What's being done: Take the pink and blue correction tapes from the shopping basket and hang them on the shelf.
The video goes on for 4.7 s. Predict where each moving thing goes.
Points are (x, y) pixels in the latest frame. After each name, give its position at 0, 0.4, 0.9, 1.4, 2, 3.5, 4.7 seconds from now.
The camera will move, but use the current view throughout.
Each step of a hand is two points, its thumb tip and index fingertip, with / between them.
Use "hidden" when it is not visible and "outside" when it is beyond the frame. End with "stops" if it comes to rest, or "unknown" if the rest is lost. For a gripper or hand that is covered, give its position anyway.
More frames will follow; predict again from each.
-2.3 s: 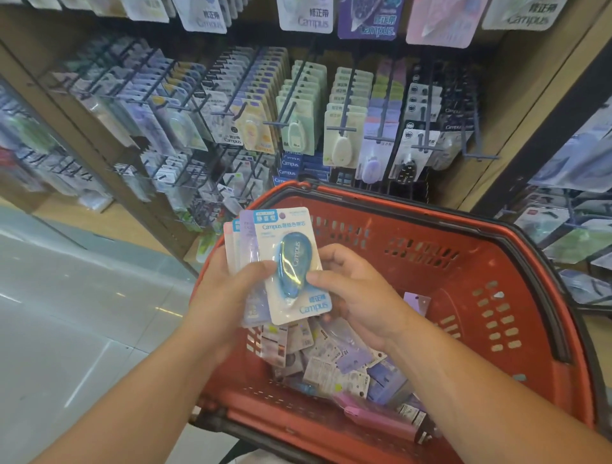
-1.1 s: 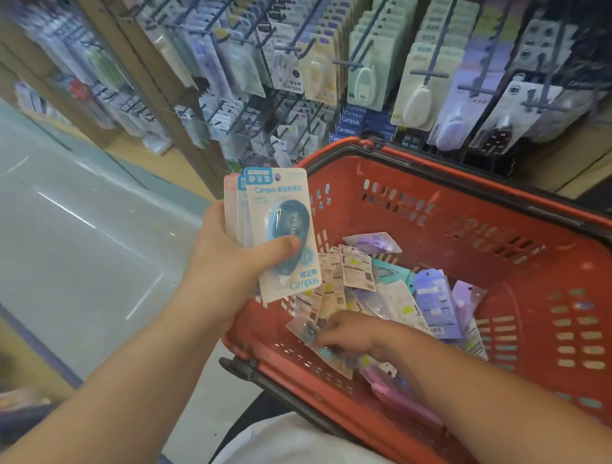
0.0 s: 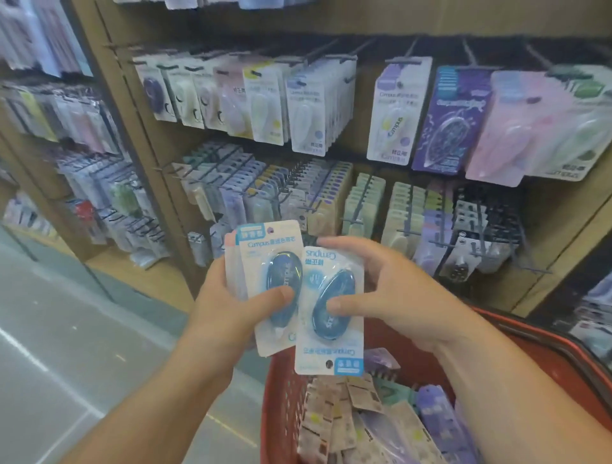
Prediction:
blue correction tape pack: (273, 285) (112, 253) (59, 178) (53, 62) outside outside outside
blue correction tape pack: (330, 311) (133, 167) outside (46, 24) outside outside outside
pink correction tape pack: (230, 258) (70, 223) (25, 151) (1, 40) outside hidden outside
left hand: (287, 298)/(266, 257) (108, 261)/(122, 226) (79, 187)/(65, 154) (52, 67)/(46, 45) outside outside outside
right hand: (326, 307)/(318, 238) (216, 176)/(248, 142) (62, 172)/(106, 162) (117, 67)/(121, 56) outside outside outside

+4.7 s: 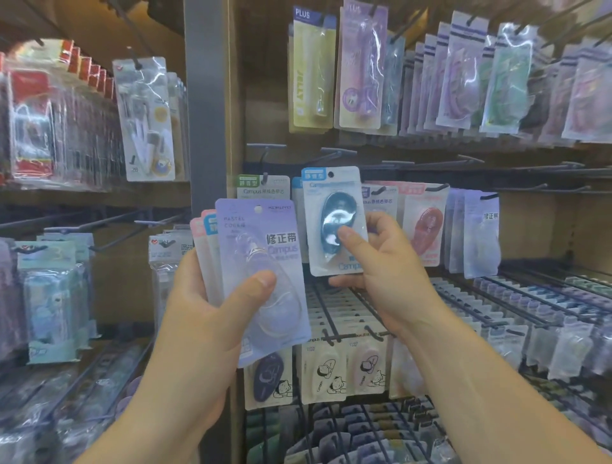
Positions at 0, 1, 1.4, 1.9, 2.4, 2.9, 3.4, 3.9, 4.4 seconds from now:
blue correction tape pack: (335, 221) (317, 219) stops
lavender correction tape pack: (263, 279) (238, 291) (248, 300) (307, 302) (377, 290) (517, 257) (490, 231) (486, 237) (470, 232)
blue correction tape pack: (212, 251) (181, 258) (195, 265) (257, 279) (324, 304) (432, 286) (465, 291) stops
pink correction tape pack: (198, 244) (167, 252) (182, 260) (236, 273) (294, 268) (395, 256) (439, 260) (442, 259) (443, 264)
left hand: (263, 281)/(250, 243) (239, 297)/(227, 257) (239, 315)/(239, 264) (308, 314)/(283, 267) (345, 314)/(330, 270) (455, 288)/(416, 255) (495, 289)/(454, 256) (486, 291)/(458, 255) (486, 293)/(460, 261)
right hand: (342, 229)/(345, 222) (318, 227)/(325, 227) (334, 255)/(342, 244) (303, 330)/(310, 292) (383, 315)/(380, 285) (538, 269)/(515, 248) (505, 240)/(500, 225) (504, 243)/(497, 232) (482, 241)/(481, 232)

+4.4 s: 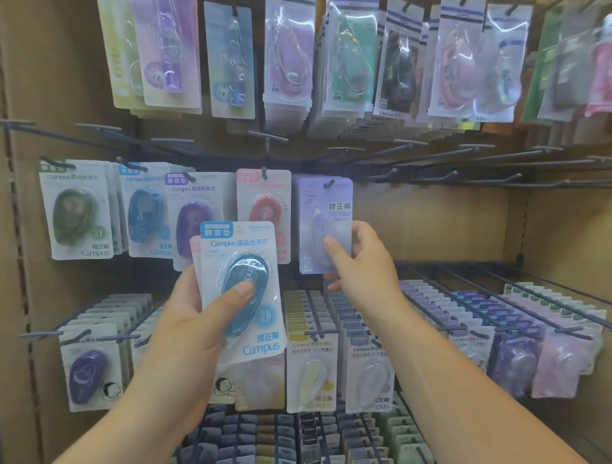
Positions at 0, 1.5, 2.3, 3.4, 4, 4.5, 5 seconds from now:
blue correction tape pack: (244, 290) outside (106, 209) (141, 211) stops
pink correction tape pack: (196, 256) (88, 308) (70, 299) (98, 298) (255, 282) (342, 251) (341, 254)
pink correction tape pack: hidden outside hidden hidden (150, 252) (245, 239) (255, 215)
left hand: (247, 292)/(247, 255) outside outside outside (163, 269)/(182, 241) (245, 251)/(250, 234) (255, 213)/(249, 210)
right hand: (330, 235)/(334, 225) outside (105, 214)/(106, 203) (92, 266)/(125, 261) (177, 293)/(196, 277) (324, 256)/(326, 248) (340, 256)/(338, 243)

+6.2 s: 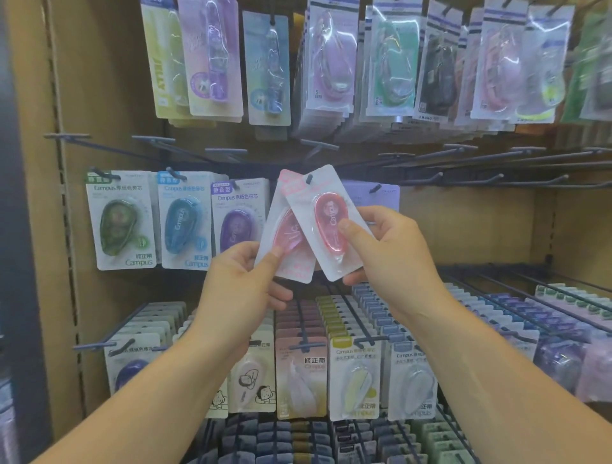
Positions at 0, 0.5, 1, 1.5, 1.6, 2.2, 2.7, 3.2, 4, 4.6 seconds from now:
pink correction tape pack: (330, 222) (315, 222) (303, 227) (303, 227) hidden hidden hidden hidden hidden hidden
left hand: (281, 241)/(283, 247) (280, 261)/(285, 269) (334, 364)/(320, 351) outside outside outside outside outside outside outside
right hand: (343, 219)/(340, 216) (334, 231)/(360, 226) (429, 385)/(449, 392) outside outside outside outside outside outside outside

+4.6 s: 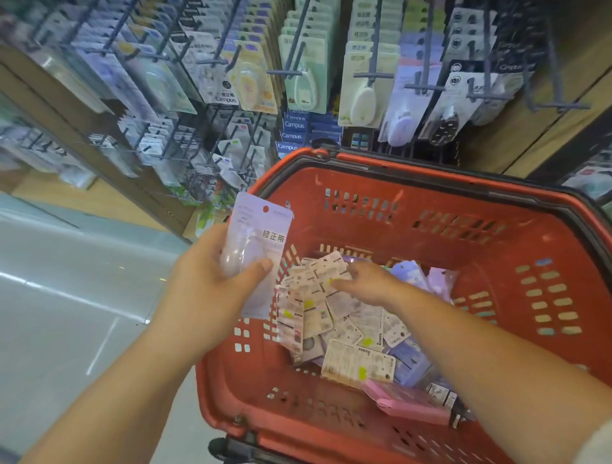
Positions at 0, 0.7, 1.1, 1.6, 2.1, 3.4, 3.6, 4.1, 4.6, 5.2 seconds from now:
lavender correction tape pack: (255, 254) (266, 252) (260, 212) (138, 240) (180, 228) hidden hidden hidden (191, 208) (298, 201)
pink correction tape pack: (332, 273) (355, 251) (306, 238) (192, 257) (229, 255) (171, 191) (176, 195) (188, 204) (200, 213) (305, 206)
blue correction tape pack: (314, 306) (314, 306) (314, 306) (306, 304) (310, 249) (234, 245) (172, 263) (151, 281) (244, 263) (344, 273)
pink correction tape pack: (290, 323) (290, 323) (290, 323) (290, 323) (290, 323) (290, 323) (290, 323) (284, 323) (324, 253) (420, 246)
left hand: (269, 262)/(262, 235) (269, 257)/(269, 231) (307, 229)/(294, 218) (199, 255)/(179, 234) (238, 250)/(216, 229) (256, 247)/(229, 215) (201, 266)/(172, 234) (166, 285)/(153, 252) (275, 276)/(238, 235) (361, 271)/(332, 222)
right hand: (329, 283)/(341, 282) (367, 261)/(361, 265) (322, 252)/(339, 274) (306, 298)/(326, 305) (315, 239)/(306, 235) (309, 233)/(307, 256) (296, 295)/(304, 309) (287, 300)/(288, 304) (343, 240)/(331, 233) (434, 240)/(438, 196)

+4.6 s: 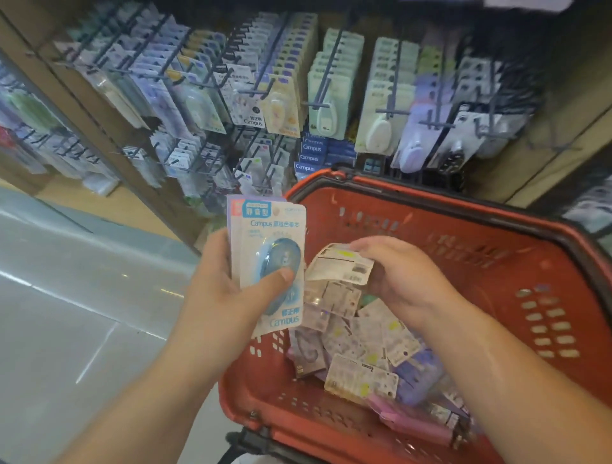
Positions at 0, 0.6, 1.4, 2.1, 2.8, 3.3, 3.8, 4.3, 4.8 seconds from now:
lavender correction tape pack: (230, 215) (323, 214) (328, 211) (212, 187) (225, 198) (246, 209) (265, 219) (283, 228) hidden
pink correction tape pack: (236, 220) (332, 221) hidden hidden hidden hidden hidden hidden hidden
blue correction tape pack: (274, 266) (355, 277) (357, 255) (212, 245) (226, 247) hidden hidden hidden hidden
pink correction tape pack: (339, 265) (429, 262) (407, 247) (253, 249) (268, 250) (353, 289) (325, 267) (293, 258) (291, 257)
blue correction tape pack: (342, 299) hidden hidden (343, 299) (356, 291) (410, 311) (362, 308) (328, 294) (328, 291)
pale pink and cream correction tape pack: (361, 380) (361, 380) (361, 380) (361, 380) (361, 380) (361, 380) (361, 380) (360, 380) (377, 280)
left hand: (299, 280)/(267, 241) (376, 279)/(351, 236) (379, 237)/(362, 225) (279, 262)/(239, 220) (291, 261)/(251, 222) (370, 303)/(347, 263) (367, 330)/(351, 268) (336, 314)/(299, 254) (335, 311)/(303, 253)
right hand: (357, 254)/(347, 247) (442, 258)/(447, 219) (414, 253)/(398, 258) (347, 298)/(354, 285) (362, 283)/(366, 287) (389, 264)/(412, 270) (348, 256)/(369, 267) (374, 366)/(402, 372) (389, 290)/(399, 298)

